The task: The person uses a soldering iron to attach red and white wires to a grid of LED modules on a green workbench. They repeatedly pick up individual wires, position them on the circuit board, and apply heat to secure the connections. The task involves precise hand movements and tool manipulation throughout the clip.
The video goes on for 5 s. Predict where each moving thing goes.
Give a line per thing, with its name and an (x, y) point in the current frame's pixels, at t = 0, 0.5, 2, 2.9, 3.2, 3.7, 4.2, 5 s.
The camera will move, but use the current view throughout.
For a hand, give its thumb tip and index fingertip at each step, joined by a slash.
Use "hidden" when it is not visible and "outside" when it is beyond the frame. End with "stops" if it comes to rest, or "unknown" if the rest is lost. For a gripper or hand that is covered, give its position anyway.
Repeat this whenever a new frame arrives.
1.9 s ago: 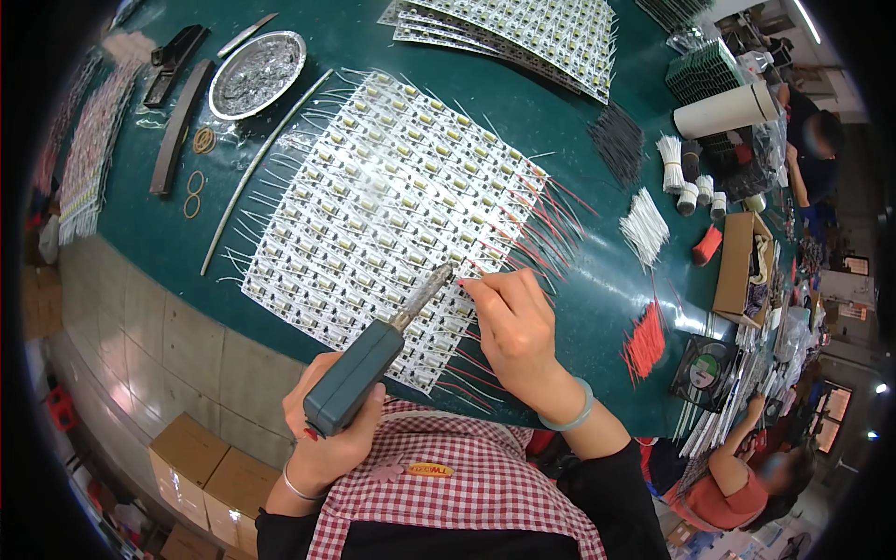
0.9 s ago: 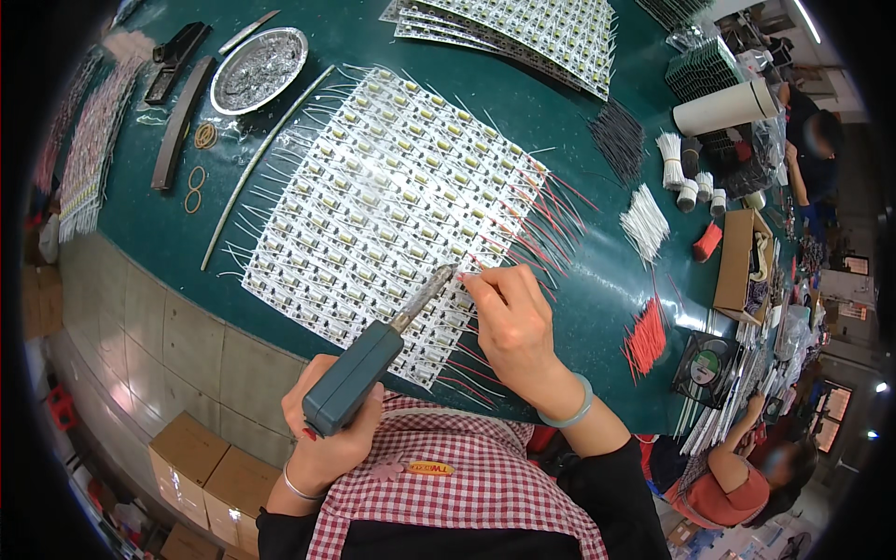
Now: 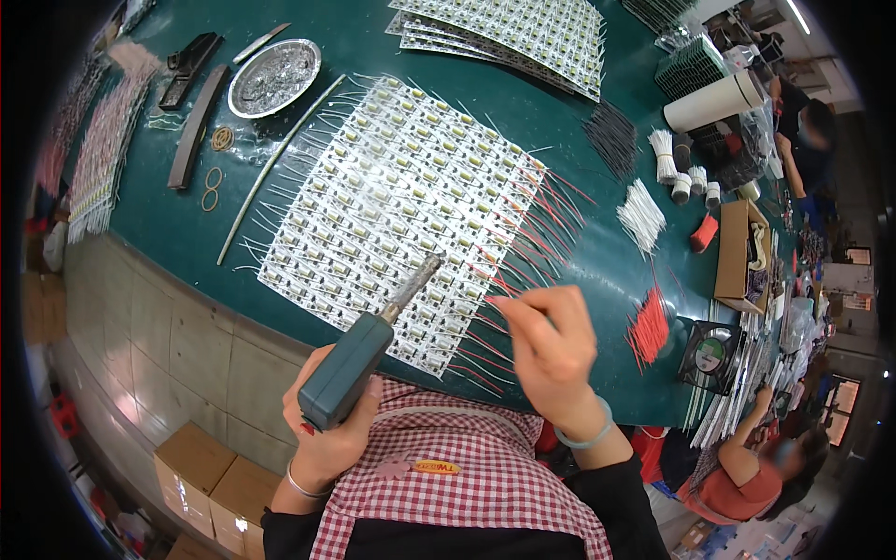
teal soldering gun: (353, 360) (369, 371) (355, 384) (363, 386) (342, 389) (339, 398) (353, 400) (347, 405)
small bunch of thin dark wires: (493, 300) (457, 286) (456, 300) (451, 301) (450, 302) (449, 317) stops
left hand: (371, 386)/(359, 360) (383, 393)/(369, 368) (369, 404)/(358, 382) (372, 405)/(362, 389) (362, 411)/(353, 388) (359, 419)/(348, 395) (366, 419)/(356, 405) (363, 425)/(353, 409)
right hand: (517, 316)/(508, 299) (479, 303)/(466, 287) (473, 317)/(464, 304) (468, 316)/(458, 305) (471, 319)/(459, 305) (467, 333)/(458, 319) (460, 331)/(452, 324) (460, 331)/(453, 322)

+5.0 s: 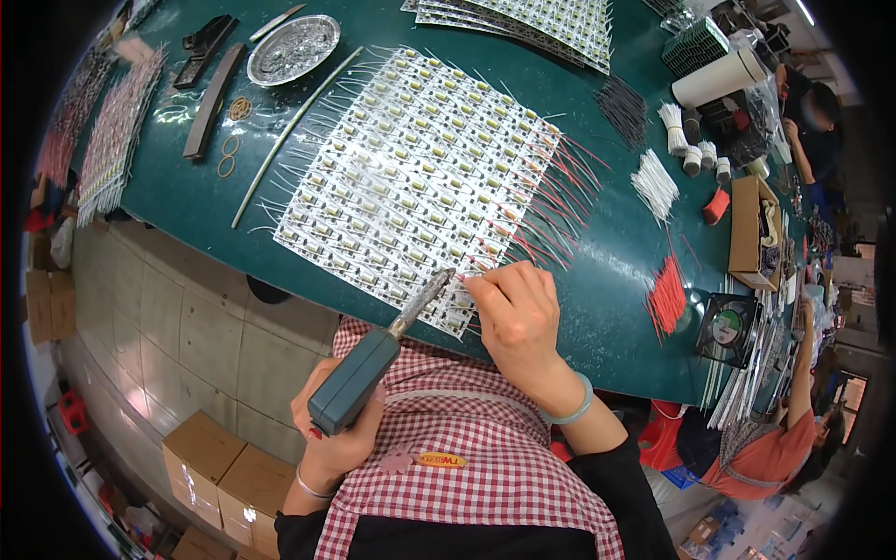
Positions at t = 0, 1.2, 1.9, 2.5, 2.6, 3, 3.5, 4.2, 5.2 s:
teal soldering gun: (361, 370) (368, 382) (333, 372) (322, 344) (316, 348) (322, 369) (332, 395) (356, 396) (353, 395)
single thin wire: hidden hidden hidden (661, 231) (655, 226) (696, 250) (458, 322) stops
left hand: (377, 392)/(368, 373) (379, 401)/(370, 389) (358, 400)/(341, 381) (341, 371)/(322, 346) (341, 374)/(321, 350) (355, 387)/(337, 368) (363, 412)/(346, 392) (370, 412)/(360, 398) (368, 411)/(360, 398)
right hand: (479, 293)/(473, 283) (468, 305)/(464, 297) (472, 316)/(471, 306) (666, 242)/(668, 241) (659, 235)/(663, 236) (698, 258)/(702, 250) (459, 323)/(461, 322) (464, 319)/(462, 316) (463, 317)/(463, 316)

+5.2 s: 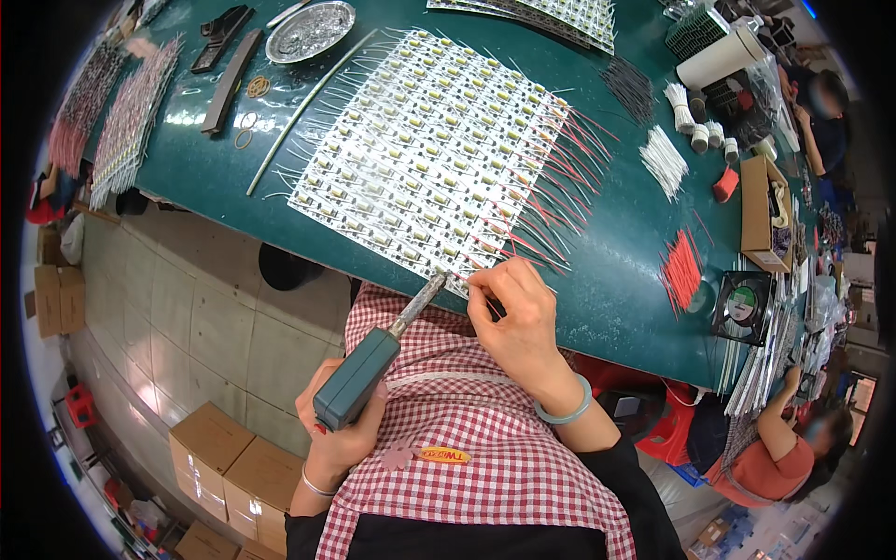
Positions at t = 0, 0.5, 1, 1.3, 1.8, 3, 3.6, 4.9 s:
teal soldering gun: (363, 370) (336, 366) (149, 183) (232, 90) (225, 98) (347, 103) (406, 121) (482, 145)
bunch of black wires: hidden hidden hidden hidden hidden (640, 129) (577, 109) (548, 114)
left hand: (378, 387)/(369, 372) (361, 383)/(346, 362) (201, 174)/(172, 169) (261, 121)/(246, 105) (265, 126)/(246, 114) (397, 143)/(354, 99) (443, 159)/(405, 120) (490, 166)/(479, 154)
right hand: (478, 287)/(478, 284) (478, 288)/(478, 284) (475, 306)/(472, 282) (446, 304)/(427, 275) (609, 193)/(607, 170) (655, 152)/(653, 137) (594, 129)/(586, 112) (563, 136)/(555, 110)

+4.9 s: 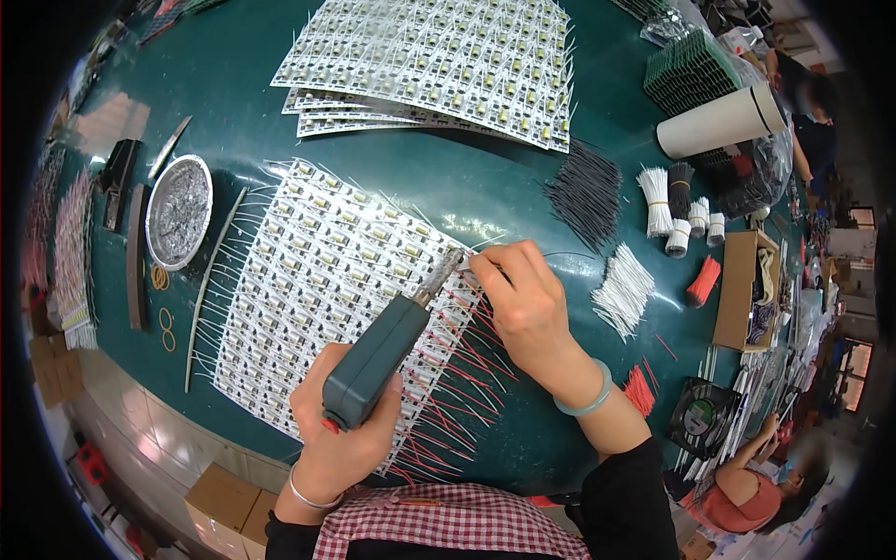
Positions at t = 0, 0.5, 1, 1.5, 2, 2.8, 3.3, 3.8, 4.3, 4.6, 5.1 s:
teal soldering gun: (382, 350) (364, 358) (356, 370) (369, 373) (375, 371) (352, 384) (353, 393) (362, 391) (349, 398) (345, 403) (348, 408)
bunch of black wires: (472, 262) (470, 262) (469, 276) (464, 276) (463, 275) (466, 283) (452, 299) (454, 297) (452, 297) (454, 297) (446, 314)
left hand: (393, 377)/(379, 366) (381, 387)/(370, 375) (373, 398)/(358, 373) (379, 401)/(366, 381) (382, 395)/(367, 389) (368, 409)/(354, 386) (368, 420)/(352, 398) (372, 413)/(358, 403) (367, 421)/(354, 406) (363, 425)/(349, 402) (362, 434)/(345, 413)
right hand: (491, 287)/(479, 259) (491, 287)/(478, 261) (489, 302)/(478, 275) (483, 306)/(471, 279) (482, 305)/(470, 276) (481, 310)/(472, 281) (474, 323)/(459, 301) (472, 321)/(460, 299) (471, 322)/(459, 299) (473, 320)/(462, 300) (470, 339)/(451, 318)

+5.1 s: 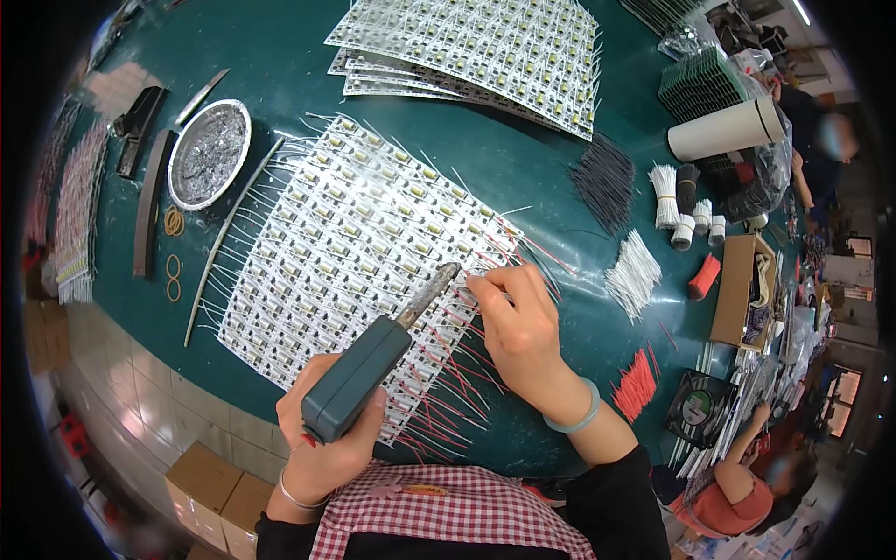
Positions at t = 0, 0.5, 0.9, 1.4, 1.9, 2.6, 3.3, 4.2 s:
bunch of black wires: (469, 279) (467, 277) (468, 278) (472, 278) (470, 277) (475, 286) (459, 295) (456, 295)
left hand: (376, 396)/(361, 372) (381, 389)/(366, 377) (373, 397)/(362, 381) (378, 393)/(365, 374) (384, 388)/(372, 374) (372, 400)/(352, 374) (371, 406)/(356, 388) (371, 406)/(359, 397)
right hand: (490, 306)/(475, 281) (485, 304)/(475, 279) (486, 305)/(475, 280) (488, 305)/(478, 280) (487, 303)/(479, 279) (487, 303)/(482, 282) (476, 321)/(467, 295) (475, 320)/(464, 296)

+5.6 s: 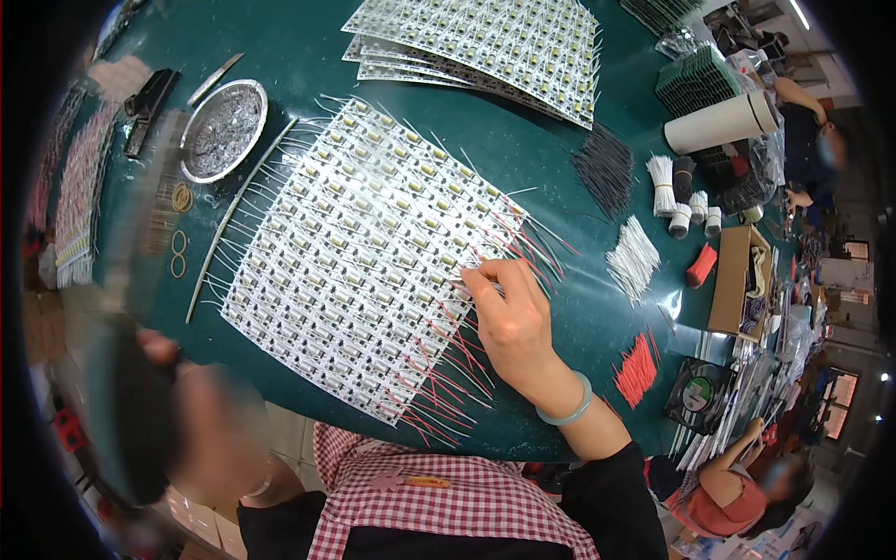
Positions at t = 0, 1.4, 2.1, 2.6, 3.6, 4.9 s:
teal soldering gun: (133, 385) (364, 375) (350, 378) (345, 386) (341, 394) (345, 402)
bunch of black wires: (463, 272) (458, 289) (457, 291) (449, 306) (447, 307) (437, 320)
left hand: (193, 348)/(162, 321) (371, 393)/(360, 384) (363, 401)/(354, 385) (360, 407)/(350, 390) (357, 413)/(348, 402) (352, 421)/(341, 410)
right hand: (483, 296)/(476, 272) (470, 312)/(464, 292) (470, 311)/(464, 292) (465, 328)/(455, 310) (462, 325)/(454, 310) (452, 340)/(443, 322)

